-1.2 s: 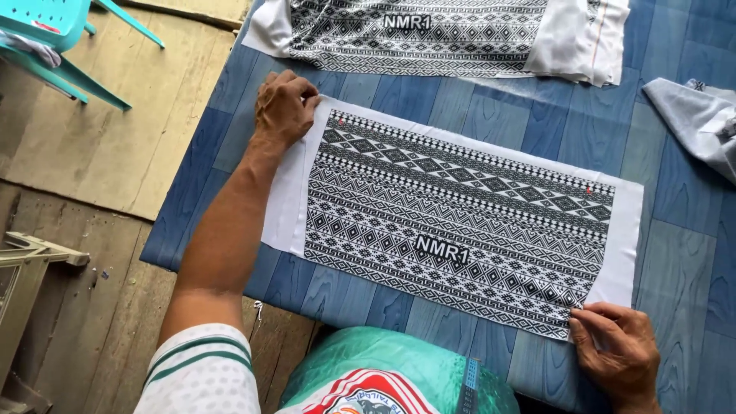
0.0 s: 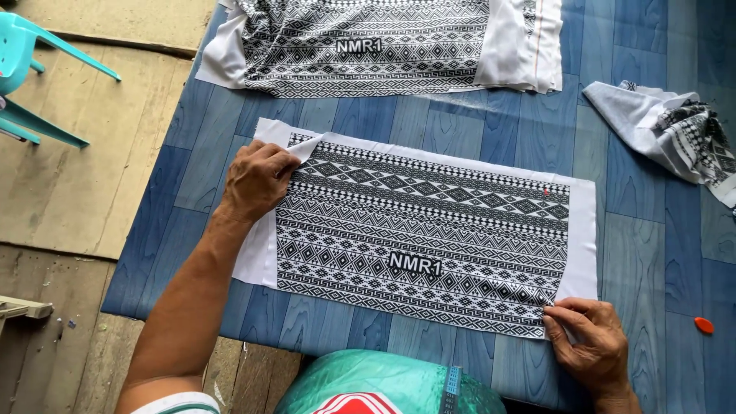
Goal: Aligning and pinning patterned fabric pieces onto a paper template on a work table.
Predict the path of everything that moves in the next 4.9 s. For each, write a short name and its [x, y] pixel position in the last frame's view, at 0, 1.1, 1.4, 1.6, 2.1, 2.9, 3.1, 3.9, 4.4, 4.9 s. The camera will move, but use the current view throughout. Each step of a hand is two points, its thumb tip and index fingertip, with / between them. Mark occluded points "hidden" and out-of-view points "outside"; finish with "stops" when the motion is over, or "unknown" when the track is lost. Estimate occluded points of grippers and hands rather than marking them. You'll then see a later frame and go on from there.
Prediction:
left hand: [296, 169]/[297, 161] [298, 160]/[296, 151] [288, 137]/[289, 133] [287, 142]/[290, 135] [279, 139]/[284, 130] [271, 127]/[281, 109] [271, 126]/[281, 111] [465, 222]/[464, 181] [309, 154]/[301, 119] [274, 241]/[275, 203]
right hand: [546, 317]/[549, 307] [547, 314]/[553, 306] [547, 315]/[553, 306] [548, 316]/[553, 306] [559, 314]/[562, 298] [576, 274]/[582, 258] [576, 273]/[582, 258] [578, 273]/[585, 257] [578, 269]/[583, 255] [575, 267]/[581, 252]

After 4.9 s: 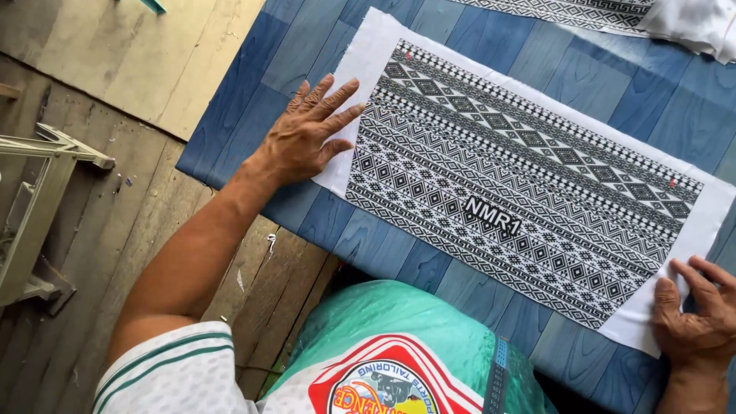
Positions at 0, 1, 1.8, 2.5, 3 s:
left hand: [352, 149]/[365, 109] [341, 186]/[340, 183] [306, 177]/[334, 170] [307, 171]/[341, 159] [372, 78]/[380, 65]
right hand: [667, 275]/[681, 261] [671, 274]/[680, 261] [670, 274]/[678, 261] [668, 271]/[679, 257] [686, 280]/[690, 269]

